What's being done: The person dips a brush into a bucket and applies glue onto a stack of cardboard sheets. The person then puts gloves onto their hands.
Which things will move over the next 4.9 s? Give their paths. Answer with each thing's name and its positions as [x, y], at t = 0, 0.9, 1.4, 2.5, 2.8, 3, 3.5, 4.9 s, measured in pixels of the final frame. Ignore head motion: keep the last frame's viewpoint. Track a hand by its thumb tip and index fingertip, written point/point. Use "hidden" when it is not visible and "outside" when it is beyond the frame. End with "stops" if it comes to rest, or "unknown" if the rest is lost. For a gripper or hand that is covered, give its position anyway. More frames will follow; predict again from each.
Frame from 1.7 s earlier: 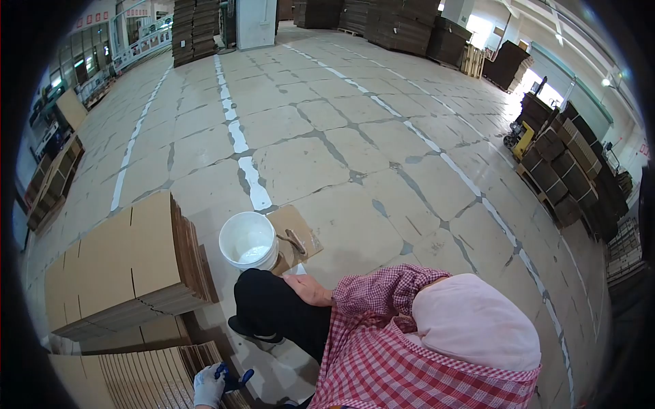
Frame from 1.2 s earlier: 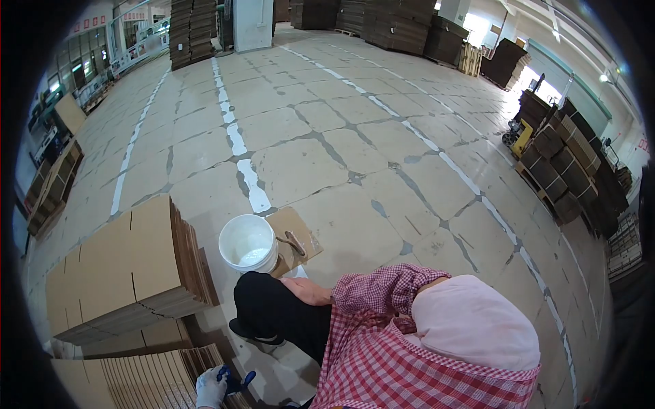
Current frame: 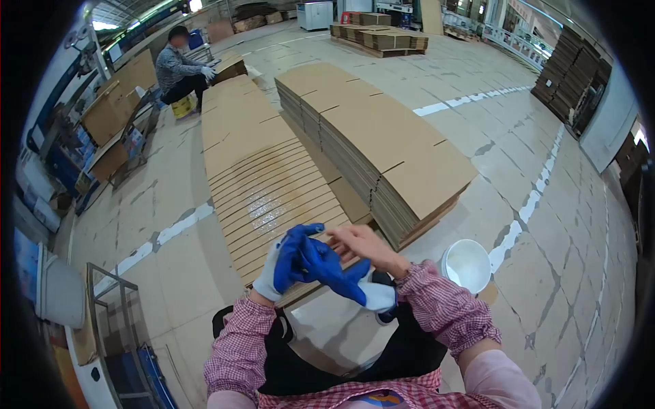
blue and white work glove: [338, 274] [269, 238] [288, 228] [353, 185] [320, 223] [352, 209] [429, 169] [435, 188]
left hand: [307, 237]/[322, 235] [215, 233]/[233, 224] [233, 232]/[249, 223] [272, 235]/[288, 232] [274, 236]/[290, 233] [272, 236]/[287, 230] [273, 234]/[286, 228] [277, 234]/[292, 230]
right hand: [339, 230]/[331, 233] [315, 225]/[287, 221] [327, 209]/[309, 206] [377, 176]/[366, 171] [345, 194]/[333, 189] [378, 179]/[368, 170] [388, 175]/[377, 168] [403, 176]/[391, 164]

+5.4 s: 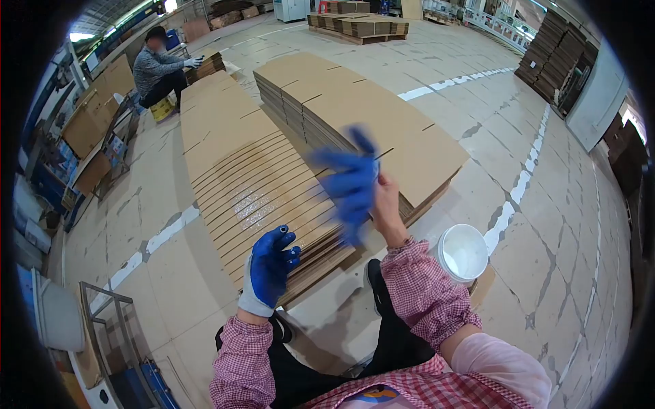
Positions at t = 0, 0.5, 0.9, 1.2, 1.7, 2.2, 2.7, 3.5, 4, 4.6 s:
blue and white work glove: [353, 184] [345, 176] [396, 183] [414, 182] [397, 169] [412, 184] [360, 223] [399, 183] [348, 188] [436, 190]
left hand: [269, 236]/[284, 230] [266, 238]/[281, 231] [268, 238]/[283, 232] [273, 241]/[289, 234] [275, 242]/[292, 236] [276, 241]/[291, 234] [257, 236]/[271, 227] [255, 234]/[269, 227] [250, 238]/[266, 228] [249, 236]/[265, 228]
right hand: [369, 168]/[356, 164] [369, 167]/[354, 165] [388, 166]/[375, 156] [387, 161]/[377, 147] [379, 168]/[369, 160] [393, 165]/[380, 155] [376, 171]/[362, 166] [410, 168]/[390, 159] [387, 171]/[377, 171] [416, 174]/[402, 166]

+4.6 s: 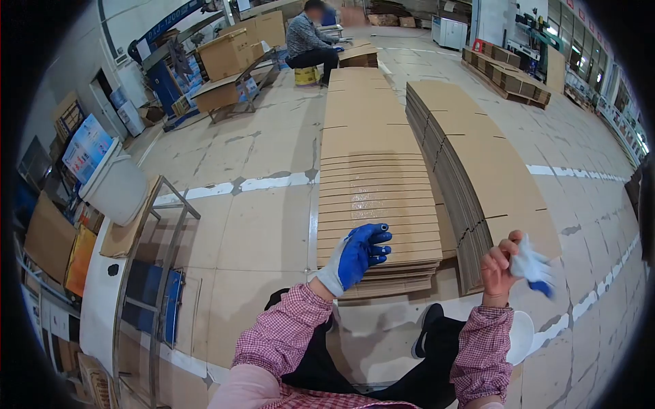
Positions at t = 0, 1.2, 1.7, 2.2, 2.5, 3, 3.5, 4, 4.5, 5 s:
blue and white work glove: [532, 268] [526, 258] [458, 226] [459, 256] [508, 250] [473, 282] [416, 280] [417, 294] [421, 289] [432, 277]
left hand: [369, 227]/[384, 227] [370, 225]/[385, 227] [374, 237]/[385, 229] [386, 235]/[399, 235] [395, 242]/[409, 244] [410, 260]/[423, 259] [420, 265]/[430, 265] [423, 283]/[422, 292] [419, 282]/[416, 289] [418, 276]/[414, 284]
right hand: [524, 247]/[518, 234] [530, 243]/[526, 234] [510, 209]/[502, 200] [522, 227]/[505, 220] [511, 234]/[486, 225] [467, 248]/[458, 245] [434, 240]/[431, 239] [424, 272]/[425, 248] [429, 269]/[429, 268] [460, 232]/[450, 230]

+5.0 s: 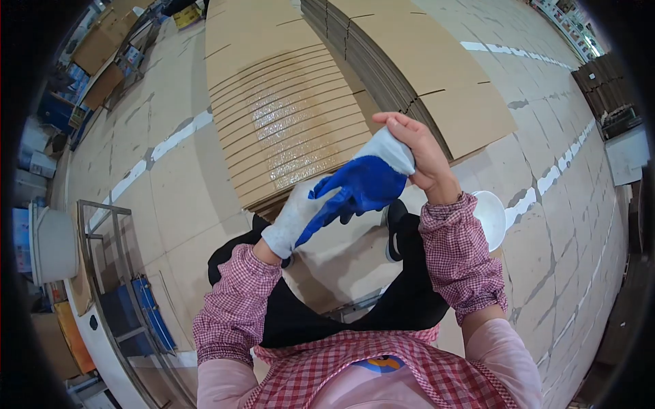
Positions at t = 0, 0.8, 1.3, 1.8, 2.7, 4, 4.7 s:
blue and white work glove: [366, 184] [365, 185] [357, 198] [356, 193] [362, 197] [343, 188] [347, 212]
left hand: [348, 189]/[348, 198] [348, 190]/[345, 201] [346, 191]/[346, 196] [344, 195]/[345, 203] [346, 196]/[343, 205] [330, 180]/[335, 178] [338, 209]/[345, 203]
right hand: [387, 120]/[373, 121] [382, 118]/[375, 114] [353, 157]/[349, 150] [486, 186]/[454, 83] [560, 185]/[531, 58] [345, 162]/[335, 150] [349, 183]/[340, 179]

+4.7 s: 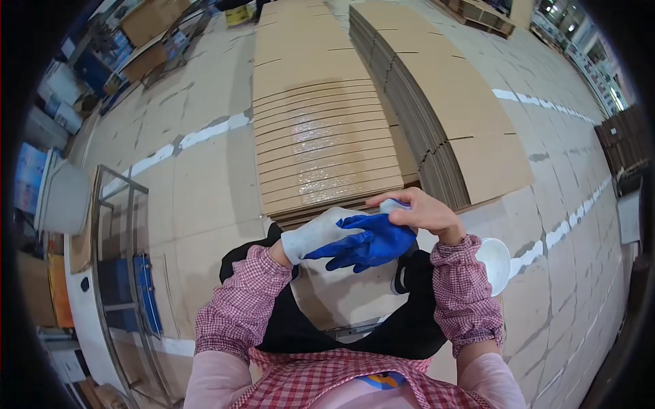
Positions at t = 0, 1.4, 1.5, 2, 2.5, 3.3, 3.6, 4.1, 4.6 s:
blue and white work glove: [377, 240] [391, 215] [392, 216] [391, 217] [391, 217] [390, 218] [390, 219] [422, 183] [411, 179]
left hand: [372, 235]/[376, 231] [368, 221]/[375, 218] [368, 222]/[375, 218] [366, 224]/[373, 219] [365, 224]/[374, 219] [364, 220]/[370, 223] [364, 224]/[370, 220] [360, 213]/[365, 205] [371, 214]/[377, 205]
right hand: [384, 214]/[374, 208] [423, 159]/[409, 170] [421, 160]/[408, 170] [418, 162]/[406, 173] [420, 161]/[406, 171] [417, 164]/[404, 173] [416, 164]/[404, 173] [460, 150]/[445, 151] [435, 160]/[426, 153]

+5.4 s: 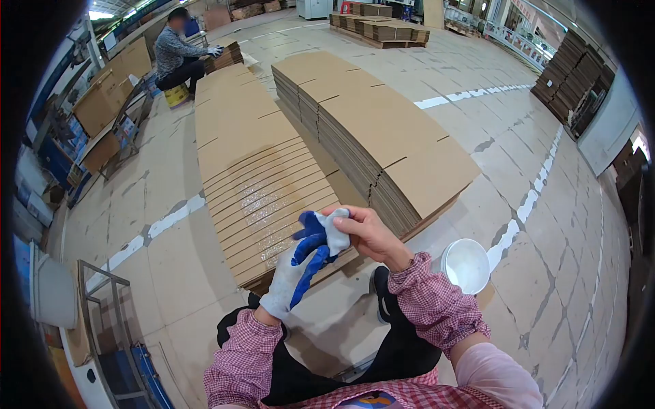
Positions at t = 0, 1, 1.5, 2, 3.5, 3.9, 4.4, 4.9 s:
blue and white work glove: [325, 231] [333, 248] [334, 252] [364, 199] [360, 218] [339, 215] [367, 193] [390, 198]
left hand: [324, 251]/[327, 240] [322, 253]/[326, 254] [325, 257]/[326, 256] [324, 253]/[332, 247] stops
right hand: [337, 216]/[326, 209] [331, 242]/[315, 227] [331, 241]/[316, 233] [375, 191]/[365, 180] [365, 192]/[357, 193] [366, 191]/[356, 191] [384, 181]/[375, 181] [406, 174]/[400, 172]

